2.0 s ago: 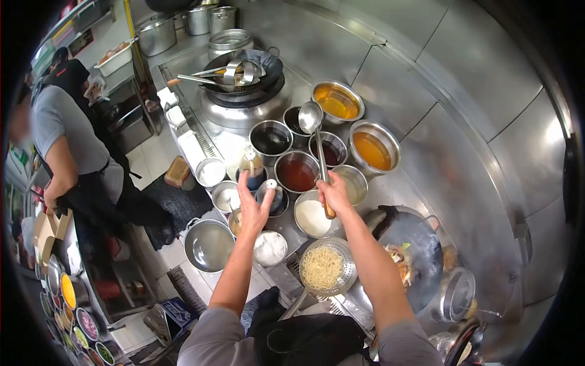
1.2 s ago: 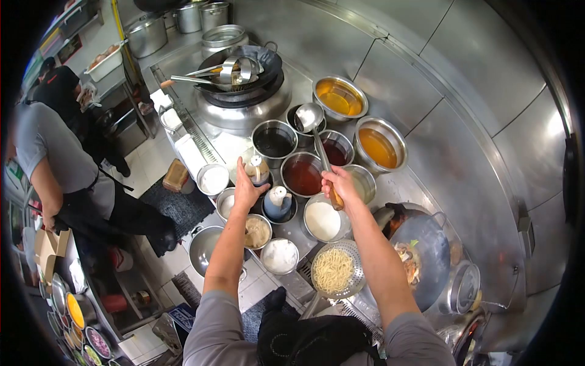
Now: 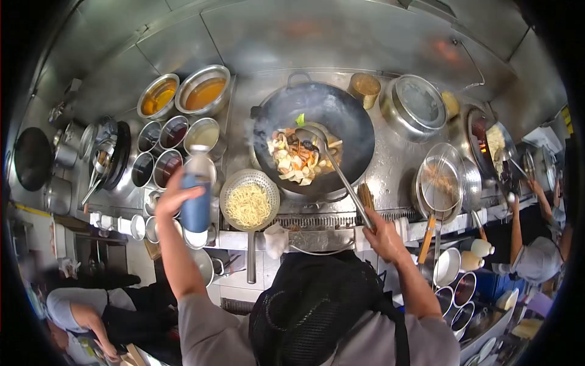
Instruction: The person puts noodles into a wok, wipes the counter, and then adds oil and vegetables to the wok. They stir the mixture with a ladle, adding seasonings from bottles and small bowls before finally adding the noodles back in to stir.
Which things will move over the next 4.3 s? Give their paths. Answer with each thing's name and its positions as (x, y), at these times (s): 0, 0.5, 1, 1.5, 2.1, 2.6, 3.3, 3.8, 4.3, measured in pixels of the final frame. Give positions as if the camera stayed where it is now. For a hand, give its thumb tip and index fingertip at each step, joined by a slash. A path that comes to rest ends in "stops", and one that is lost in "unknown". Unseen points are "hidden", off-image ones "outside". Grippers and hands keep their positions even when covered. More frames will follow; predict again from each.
long steel ladle with wooden handle: (344, 180) (361, 178) (344, 173) (353, 167) (328, 165) (340, 179) (365, 181) (346, 168) (342, 166)
squeeze bottle of dark sauce: (196, 194) (286, 175) (259, 184) (244, 171) (119, 228) (129, 197) (146, 201) stops
chopped mixed vegetables: (300, 156) (306, 156) (306, 156) (306, 156) (298, 156) (305, 158) (303, 150) (306, 152) (312, 157)
left hand: (201, 191)/(195, 164) (300, 163)/(292, 156) (274, 170)/(268, 169) (247, 169)/(235, 144) (121, 220)/(107, 221) (140, 187)/(124, 198) (150, 203)/(137, 201) (317, 240)/(315, 229) (314, 256)/(310, 247)
right hand: (367, 228)/(369, 208) (382, 227)/(383, 208) (375, 226)/(375, 204) (364, 211)/(369, 191) (346, 215)/(351, 196) (384, 208)/(370, 193) (393, 223)/(393, 204) (360, 196)/(360, 180) (375, 186)/(366, 171)

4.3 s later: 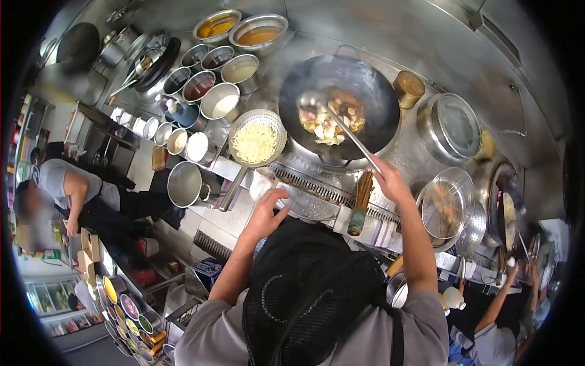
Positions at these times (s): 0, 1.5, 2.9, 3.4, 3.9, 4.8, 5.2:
long steel ladle with wooden handle: (353, 137) (117, 225) (105, 184) (107, 182) (110, 185) (114, 181) (116, 177)
small metal spoon: hidden hidden (174, 140) (177, 127) (184, 142) (214, 138) (215, 137)
left hand: (287, 205)/(287, 194) (106, 228)/(113, 235) (96, 181)/(101, 187) (98, 179)/(104, 187) (97, 185)/(104, 192) (101, 179)/(107, 188) (101, 176)/(108, 186)
right hand: (377, 172)/(374, 152) (159, 135)/(164, 131) (175, 134)/(180, 136) (179, 119)/(182, 122) (183, 135)/(188, 139) (223, 129)/(222, 131) (224, 128)/(224, 131)

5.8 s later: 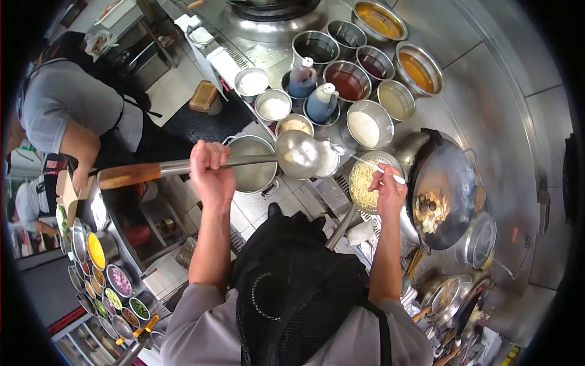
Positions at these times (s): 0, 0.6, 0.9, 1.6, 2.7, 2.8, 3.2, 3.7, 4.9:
long steel ladle with wooden handle: (224, 163) (195, 171) (265, 186) (457, 236) (445, 234) (442, 243) (450, 239) (446, 259) (452, 264)
small metal spoon: (366, 163) (333, 172) (333, 172) hidden hidden hidden hidden hidden hidden
perforated steel strainer with handle: (374, 182) (374, 182) (374, 182) (374, 182) (375, 184) (376, 184) (381, 188) (405, 193) (457, 193)
portion of yellow noodles: (367, 184) (367, 184) (367, 184) (367, 184) (372, 185) (374, 186) (381, 193) (409, 204) (445, 223)
chopped mixed vegetables: (431, 210) (431, 210) (431, 210) (431, 210) (432, 211) (436, 215) (437, 213) (434, 220) (459, 235)
left hand: (198, 142)/(205, 163) (164, 154)/(178, 173) (257, 176)/(251, 186) (367, 271)/(374, 263) (349, 225)/(345, 226) (352, 229)/(347, 229) (356, 242)/(355, 239) (378, 264)/(374, 257) (423, 233)/(430, 220)
right hand: (389, 166)/(380, 163) (346, 185)/(354, 176) (358, 302)/(319, 276) (441, 258)/(444, 251) (430, 256)/(441, 250) (432, 260)/(434, 252) (435, 262)/(445, 253) (436, 290)/(446, 276) (434, 296)/(445, 283)

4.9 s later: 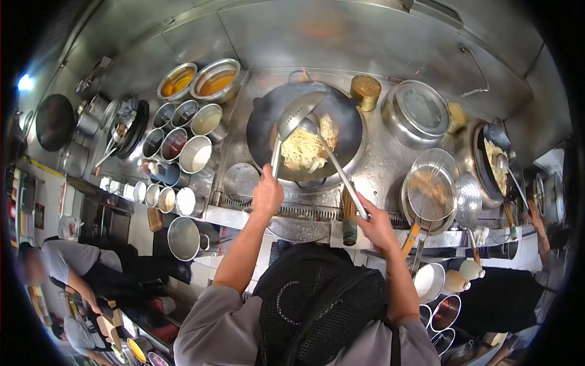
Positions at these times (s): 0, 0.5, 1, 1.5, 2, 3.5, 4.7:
long steel ladle with wooden handle: (338, 169) (347, 147) (340, 170) (351, 188) (327, 158) (349, 183) (324, 161)
perforated steel strainer with handle: (300, 114) (224, 147) (233, 181) stops
portion of yellow noodles: (301, 148) (299, 142) (295, 144) (285, 138) (297, 128) (333, 149) (281, 136)
chopped mixed vegetables: (324, 139) (324, 139) (298, 154) (283, 148) (286, 143) (327, 157) (287, 143)
left hand: (274, 179)/(265, 165) (228, 215)/(217, 207) (228, 231)/(228, 228) (235, 215)/(230, 202) (231, 216)/(229, 205) (259, 217)/(260, 208) (237, 226)/(235, 218)
right hand: (359, 216)/(362, 192) (351, 175)/(358, 158) (385, 191)/(367, 177) (377, 225)/(374, 200) (325, 185)/(337, 172) (371, 201)/(356, 187) (327, 187)/(334, 170)

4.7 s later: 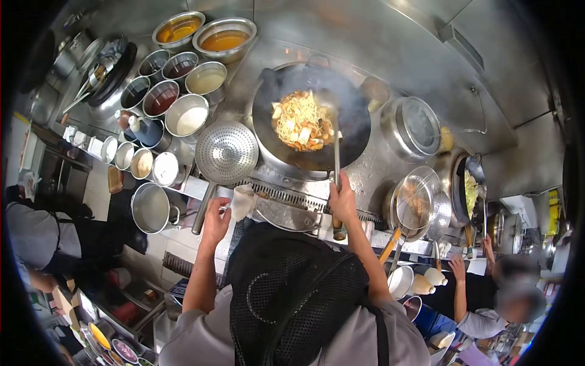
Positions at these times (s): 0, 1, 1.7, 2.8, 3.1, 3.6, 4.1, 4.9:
long steel ladle with wooden handle: (336, 156) (370, 173) (350, 173) (326, 153) (322, 168) (340, 156) (330, 150) (361, 173)
portion of yellow noodles: (300, 119) (298, 123) (304, 125) (299, 122) (293, 129) (307, 125) (312, 129) (301, 124)
chopped mixed vegetables: (304, 128) (304, 132) (309, 140) (298, 125) (295, 131) (303, 120) (309, 126) (304, 126)
left hand: (228, 208)/(227, 198) (233, 200)/(233, 190) (236, 208)/(235, 199) (231, 204)/(231, 194) (226, 201)/(226, 192) (225, 202)/(224, 193) (230, 202)/(229, 193) (232, 203)/(222, 185)
right hand: (334, 182)/(344, 167) (374, 214)/(379, 197) (380, 205)/(372, 190) (326, 182)/(331, 170) (336, 205)/(340, 189) (346, 196)/(352, 178) (342, 178)/(343, 159) (375, 208)/(380, 192)

